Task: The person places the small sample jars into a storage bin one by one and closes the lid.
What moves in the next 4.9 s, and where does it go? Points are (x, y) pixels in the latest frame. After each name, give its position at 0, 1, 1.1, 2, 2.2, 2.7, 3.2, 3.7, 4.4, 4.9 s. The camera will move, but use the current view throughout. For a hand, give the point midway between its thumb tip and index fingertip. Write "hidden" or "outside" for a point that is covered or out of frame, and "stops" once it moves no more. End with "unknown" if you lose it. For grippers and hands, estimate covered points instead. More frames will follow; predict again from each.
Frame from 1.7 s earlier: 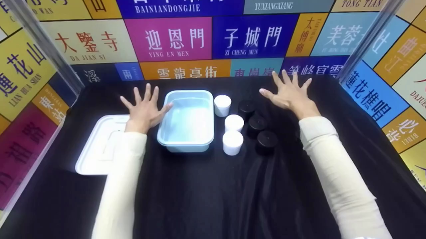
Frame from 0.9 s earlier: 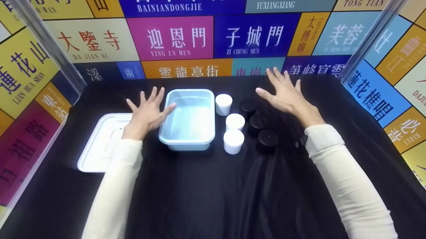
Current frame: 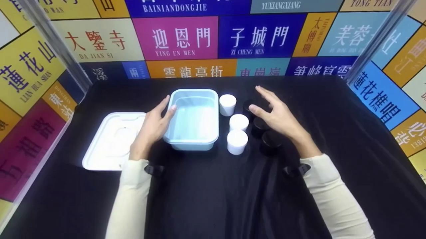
white jar: (237, 142) (237, 142) (237, 142) (233, 143) (233, 141) (233, 131) (221, 120) (201, 117) (186, 120) (181, 123)
left hand: (177, 98) (171, 117) stops
right hand: (257, 94) (243, 130) (241, 133) (236, 139) (237, 137) (238, 126) (224, 116) (205, 114) (190, 117) (187, 119)

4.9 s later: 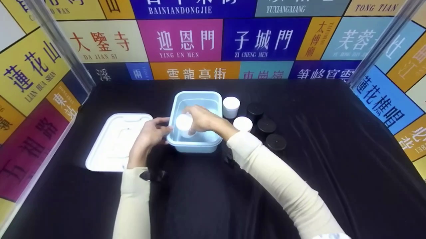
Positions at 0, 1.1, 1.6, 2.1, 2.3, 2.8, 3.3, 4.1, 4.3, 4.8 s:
right hand: (191, 121) (190, 128) (193, 119) (208, 104) (217, 102) (236, 110) (241, 115) (241, 121) (241, 121) (238, 118)

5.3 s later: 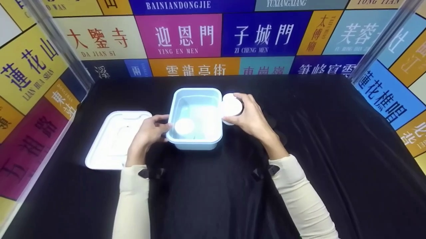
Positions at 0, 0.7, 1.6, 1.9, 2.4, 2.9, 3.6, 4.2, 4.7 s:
white jar: (231, 110) (213, 103) (193, 106) (191, 110) (188, 114) stops
right hand: (232, 104) (215, 100) (199, 103) (198, 106) (196, 110) (194, 108) (200, 96) (221, 94) (232, 92)

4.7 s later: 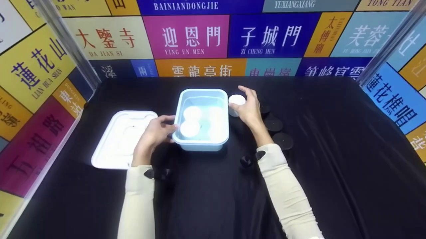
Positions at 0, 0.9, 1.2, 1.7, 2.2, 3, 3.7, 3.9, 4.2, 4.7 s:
white jar: (236, 104) (237, 104) (237, 101) (239, 95) (236, 90) (207, 87) (199, 93) (196, 94) (195, 94) (194, 97)
right hand: (238, 93) (243, 99) (242, 96) (245, 89) (240, 85) (212, 82) (205, 87) (202, 88) (201, 89) (200, 93)

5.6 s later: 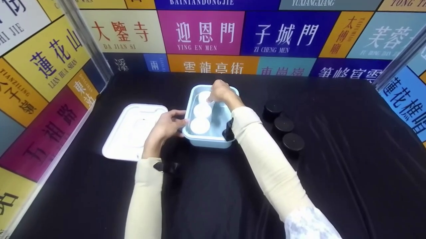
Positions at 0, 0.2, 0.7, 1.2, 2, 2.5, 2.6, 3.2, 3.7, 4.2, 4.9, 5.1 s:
black jar: (292, 144) (292, 144) (292, 144) (292, 144) (292, 144) (292, 144) (292, 144) (292, 144) (292, 145) (291, 144) (279, 136) (272, 132)
right hand: (214, 95) (216, 95) (216, 90) (224, 91) (261, 99) (280, 119) (282, 122) (297, 137) (296, 142) (294, 140) (281, 132) (276, 126)

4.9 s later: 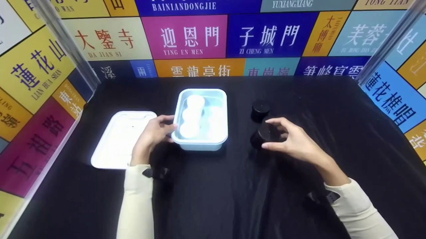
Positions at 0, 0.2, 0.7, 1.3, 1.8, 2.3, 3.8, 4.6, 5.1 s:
black jar: (265, 135) (258, 132) (238, 123) (215, 115) (207, 120) (208, 121) (208, 131) stops
right hand: (268, 131) (263, 126) (239, 119) (216, 111) (209, 117) (211, 117) (210, 128) (238, 112) (259, 113)

